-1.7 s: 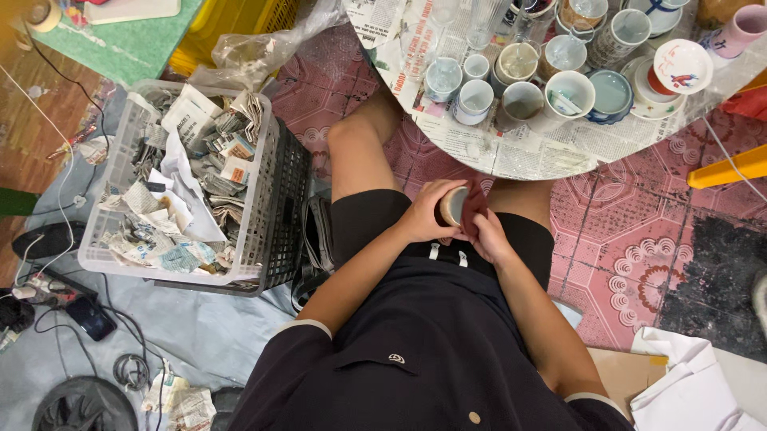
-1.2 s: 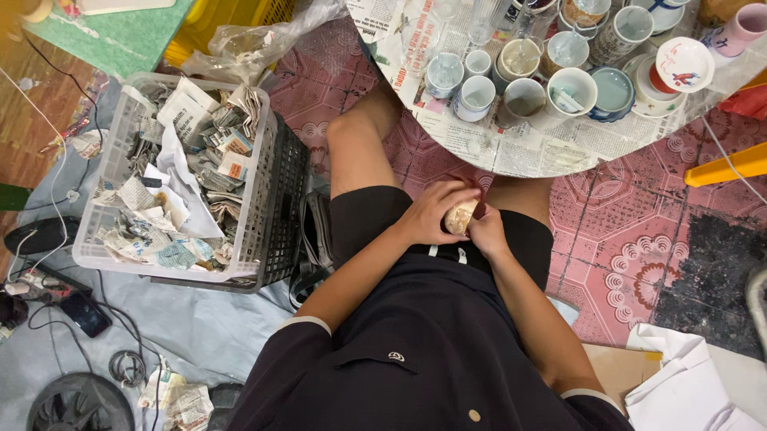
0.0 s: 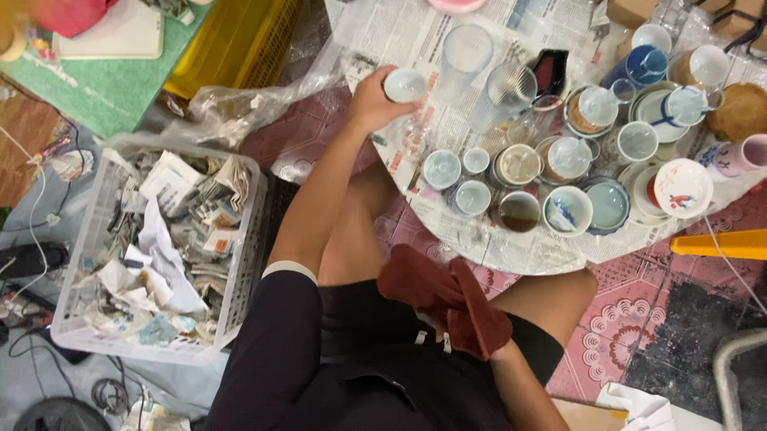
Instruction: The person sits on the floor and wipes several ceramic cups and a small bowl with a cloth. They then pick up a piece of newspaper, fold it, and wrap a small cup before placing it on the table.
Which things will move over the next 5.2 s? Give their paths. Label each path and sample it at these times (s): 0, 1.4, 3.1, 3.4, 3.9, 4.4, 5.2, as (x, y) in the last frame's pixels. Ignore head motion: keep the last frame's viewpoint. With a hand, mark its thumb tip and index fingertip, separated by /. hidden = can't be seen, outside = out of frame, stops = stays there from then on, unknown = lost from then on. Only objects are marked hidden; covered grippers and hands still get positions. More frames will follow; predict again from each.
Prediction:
dark red cloth: (443, 297) (456, 245) (433, 302) (398, 309) (414, 314) (400, 306) (414, 303)
small pink bowl: (457, 4) outside hidden hidden (414, 278) (422, 274) (416, 271)
left hand: (415, 107)/(397, 71) outside (383, 309)/(413, 269) (369, 329)/(386, 273) (394, 276)/(423, 256) (374, 298)/(399, 261) (378, 323)/(386, 279)
right hand: (454, 309)/(464, 273) (458, 264)/(464, 231) (410, 348)/(416, 293) (380, 368)/(385, 310) (427, 335)/(441, 293) (378, 349)/(385, 299) (377, 334)/(385, 289)

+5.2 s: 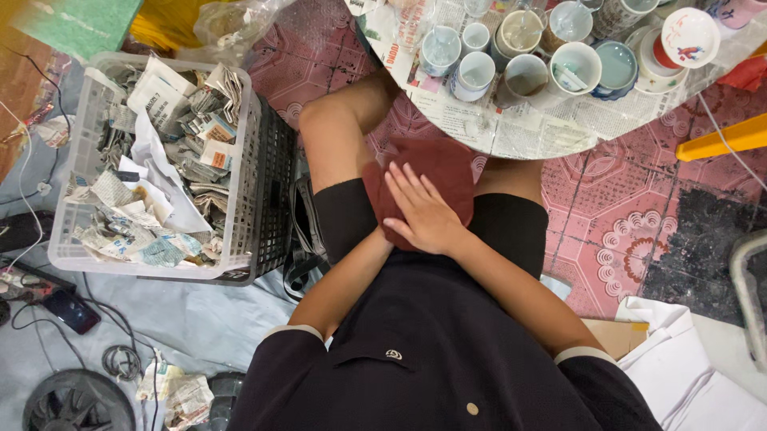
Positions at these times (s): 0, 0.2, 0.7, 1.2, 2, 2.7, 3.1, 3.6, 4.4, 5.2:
dark red cloth: (422, 186) (403, 178) (428, 192) (462, 189) (447, 200) (459, 187) (448, 196) (445, 210) (459, 208) (444, 207)
small pink bowl: (421, 156) (420, 154) hidden hidden hidden hidden hidden (446, 216) hidden hidden
left hand: (388, 218)/(391, 173) (379, 185)/(398, 150) (397, 173)/(417, 158) (388, 170)/(401, 163) (435, 159)/(429, 163) (456, 191)/(436, 165) (434, 186)/(429, 177) (441, 208)/(436, 189) (441, 199)/(434, 177) (427, 188)/(427, 184)
right hand: (388, 222)/(392, 174) (398, 237)/(396, 191) (456, 197)/(481, 162) (488, 194)/(480, 184) (467, 202)/(463, 190) (468, 200)/(475, 183) (478, 199)/(469, 188) (453, 212)/(460, 183) (470, 201)/(476, 188) (458, 193)/(464, 184)

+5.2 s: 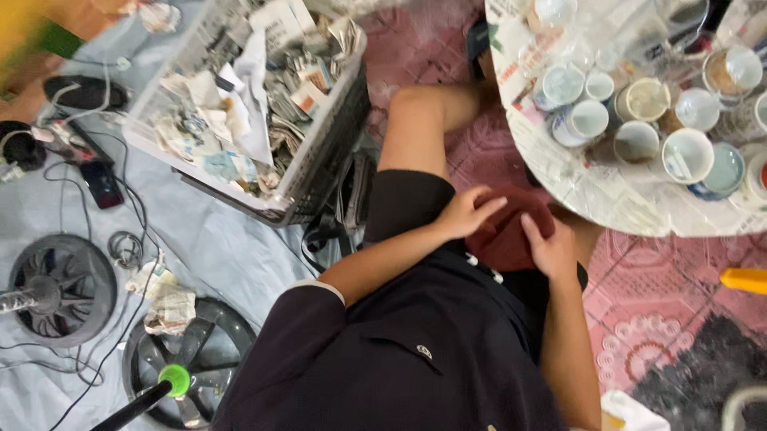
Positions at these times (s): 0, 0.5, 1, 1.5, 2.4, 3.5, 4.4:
dark red cloth: (508, 229) (541, 218) (514, 223) (503, 222) (543, 247) (513, 223) (521, 215)
small pink bowl: hidden (525, 199) hidden hidden (494, 234) outside outside
left hand: (503, 203)/(502, 200) (483, 193)/(504, 202) (492, 213)/(498, 204) (471, 195)/(500, 205) (477, 218)/(486, 219) outside outside
right hand: (528, 221)/(535, 214) (554, 240)/(552, 217) (527, 237)/(547, 227) (502, 242)/(536, 212) (584, 243)/(570, 229) (536, 227)/(515, 214) (544, 223)/(526, 204)

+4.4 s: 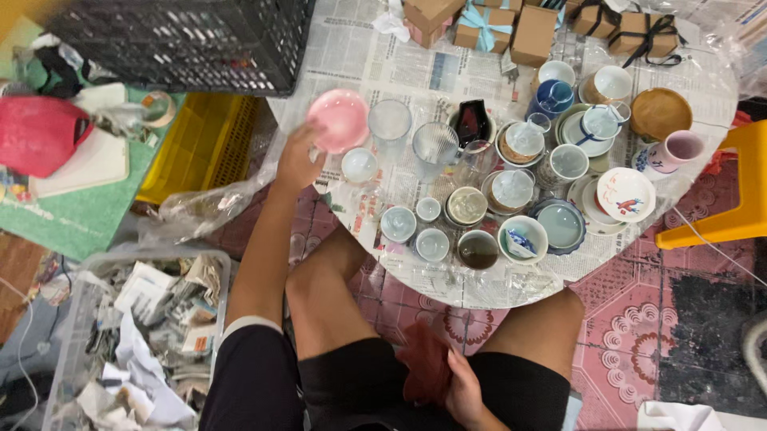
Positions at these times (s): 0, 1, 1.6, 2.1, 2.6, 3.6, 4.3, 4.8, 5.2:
dark red cloth: (425, 360) (346, 55) (315, 152) hidden hidden hidden hidden hidden hidden
newspaper sheet with colored stripes: (193, 355) (193, 355) (193, 355) (193, 355) (271, 365) (450, 386) (461, 409) (459, 377) (466, 368)
left hand: (322, 152)/(323, 129) (351, 126)/(322, 73) (341, 417)/(347, 390) (270, 409)/(265, 396) (194, 364)/(181, 370) (436, 379)/(434, 378) (454, 370)/(453, 364) (444, 363)/(443, 353) (478, 396)/(471, 389)
right hand: (451, 352)/(431, 334) (457, 359)/(435, 359) (389, 395)/(371, 404) outside (343, 413)/(333, 429) (480, 421)/(485, 412) (482, 416)/(485, 390) (476, 378)/(465, 369) (478, 391)/(482, 353)

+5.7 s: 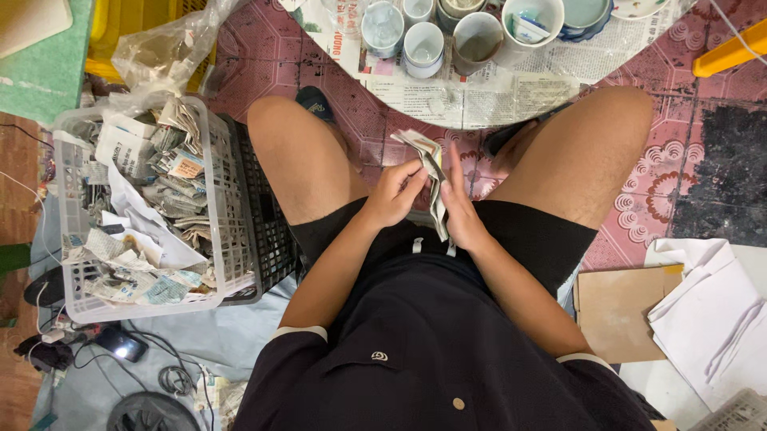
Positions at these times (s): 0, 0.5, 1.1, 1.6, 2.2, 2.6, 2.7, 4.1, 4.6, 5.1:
newspaper sheet with colored stripes: (430, 177) (434, 165) (426, 178) (440, 158) (401, 204) (375, 198) (370, 199) (349, 160) stops
left hand: (425, 173)/(426, 181) (395, 156)/(401, 161) (425, 183)/(422, 156) (398, 161)/(395, 130) (348, 215)/(347, 171) (316, 216)/(314, 180) (307, 207)/(303, 184) (376, 183)/(371, 152) (373, 181)/(369, 154) (369, 182)/(365, 157)
right hand: (442, 185)/(449, 149) (462, 170)/(455, 156) (456, 186)/(450, 173) (492, 169)/(489, 152) (460, 181)/(452, 174) (446, 173)/(437, 168) (442, 171)/(435, 170) (385, 93)/(389, 73) (397, 84)/(392, 67) (393, 84)/(383, 67)

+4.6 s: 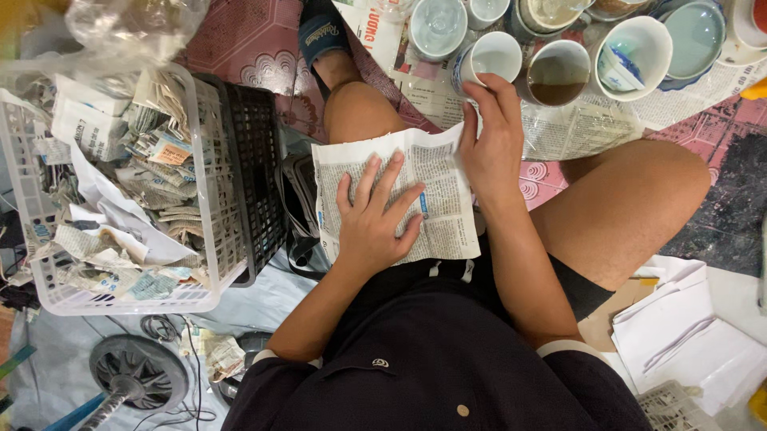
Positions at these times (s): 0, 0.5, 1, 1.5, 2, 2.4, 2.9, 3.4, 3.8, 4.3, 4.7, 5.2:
newspaper sheet with colored stripes: (397, 196) (393, 198) (363, 184) (370, 163) (382, 207) (385, 216) (377, 216) (354, 265) (353, 259) (360, 239) (346, 250) (340, 257)
small white cup with blue pattern: (493, 61) (498, 70) (394, 192) (390, 201) hidden hidden hidden hidden hidden hidden hidden hidden
left hand: (419, 217)/(421, 188) (415, 218)/(416, 191) (407, 259)/(411, 249) (296, 158)/(305, 149) (361, 276)/(358, 256) (380, 256)/(370, 244) (376, 251)/(357, 239) (346, 256)/(344, 226) (359, 225)/(365, 203) (340, 223)/(343, 210) stops
right hand: (468, 107)/(468, 87) (474, 123)/(471, 108) (391, 235)/(402, 227) (396, 238)/(400, 238) (385, 240)/(390, 237) (415, 214)/(460, 182) (418, 194)/(405, 187) (370, 266)/(360, 242) (379, 262)/(370, 240) (418, 210)/(412, 208) (373, 251)/(373, 230) (370, 278)/(347, 245)

